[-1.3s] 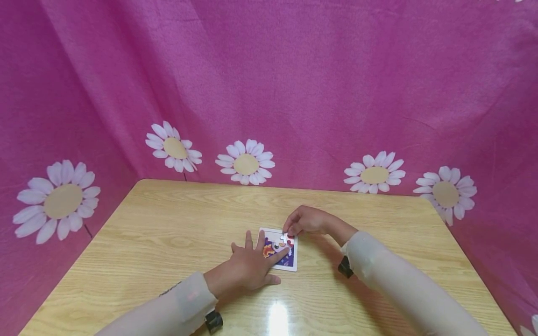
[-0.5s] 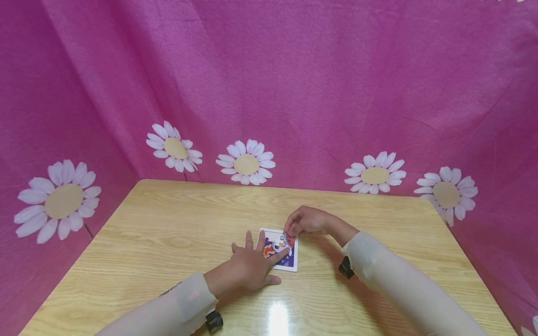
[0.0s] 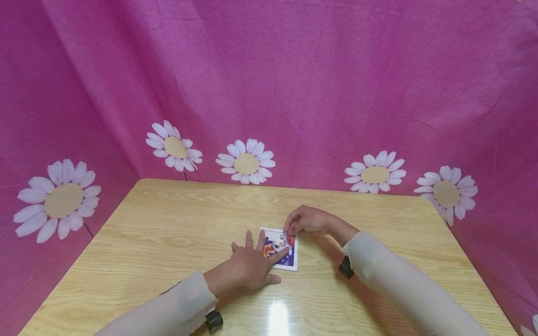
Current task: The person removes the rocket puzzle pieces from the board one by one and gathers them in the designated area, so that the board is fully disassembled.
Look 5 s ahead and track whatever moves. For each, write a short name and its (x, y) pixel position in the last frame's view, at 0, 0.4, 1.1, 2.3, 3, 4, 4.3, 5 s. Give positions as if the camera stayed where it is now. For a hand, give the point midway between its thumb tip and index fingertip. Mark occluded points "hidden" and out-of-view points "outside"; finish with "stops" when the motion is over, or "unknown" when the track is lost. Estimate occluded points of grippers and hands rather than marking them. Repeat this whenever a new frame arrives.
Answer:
red and white puzzle piece: (288, 238) (288, 238) (288, 235) (301, 234) (319, 232) (346, 233) (354, 233) (361, 231)
right hand: (290, 231) (290, 230) (290, 229) (303, 226) (320, 224) (347, 226) (354, 225) (359, 224)

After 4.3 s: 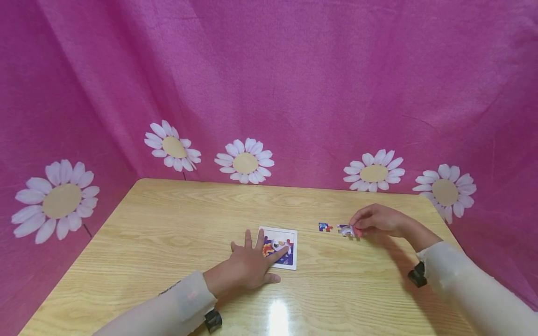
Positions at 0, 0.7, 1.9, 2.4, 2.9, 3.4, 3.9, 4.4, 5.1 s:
right hand: (353, 224) (358, 223) (359, 221) (351, 219) (332, 220) (313, 224) (298, 228) (286, 230) (278, 234)

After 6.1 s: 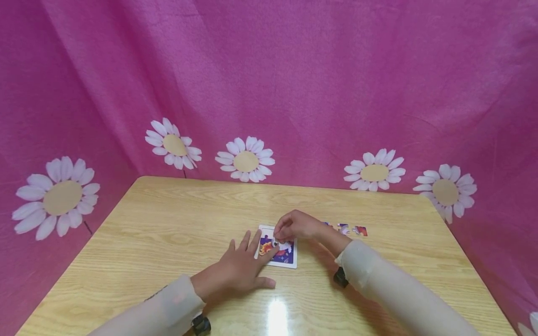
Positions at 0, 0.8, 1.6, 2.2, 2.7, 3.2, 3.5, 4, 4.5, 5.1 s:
purple and orange puzzle piece: (266, 243) (266, 243) (266, 243) (266, 243) (266, 243) (266, 242) (266, 241) (266, 241) (267, 241) (276, 239)

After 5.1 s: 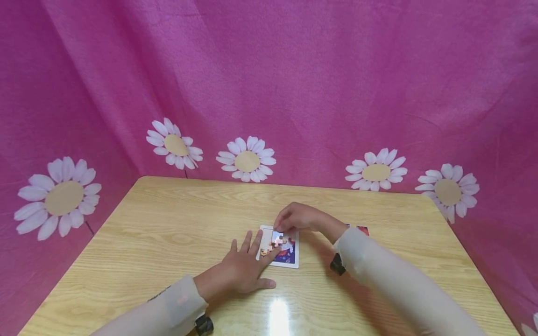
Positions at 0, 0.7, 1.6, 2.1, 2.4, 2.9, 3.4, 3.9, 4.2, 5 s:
purple and orange puzzle piece: (277, 239) (292, 238) (314, 243) (324, 245) (328, 247) stops
right hand: (280, 227) (292, 226) (313, 232) (323, 233) (326, 234) stops

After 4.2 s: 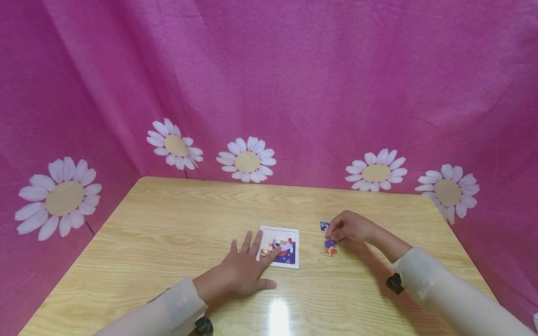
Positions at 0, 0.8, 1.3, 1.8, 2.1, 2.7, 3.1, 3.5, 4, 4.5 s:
right hand: (329, 235) (328, 233) (314, 232) (295, 231) (288, 232) (284, 233) stops

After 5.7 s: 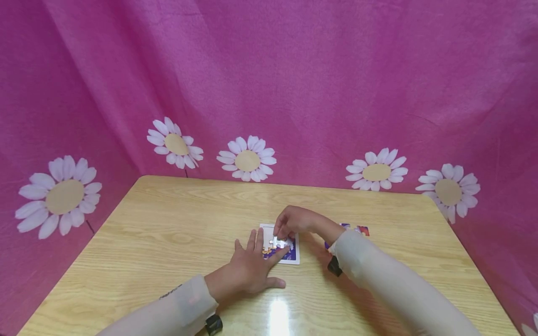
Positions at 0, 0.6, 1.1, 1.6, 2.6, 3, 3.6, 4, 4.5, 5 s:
white rocket-window puzzle piece: (278, 244) (279, 243) (280, 242) (280, 242) (282, 238) (286, 237) (298, 241) (307, 242) (323, 245) (338, 247)
right hand: (281, 234) (279, 235) (279, 235) (279, 234) (282, 229) (286, 229) (298, 231) (305, 233) (321, 236) (336, 237)

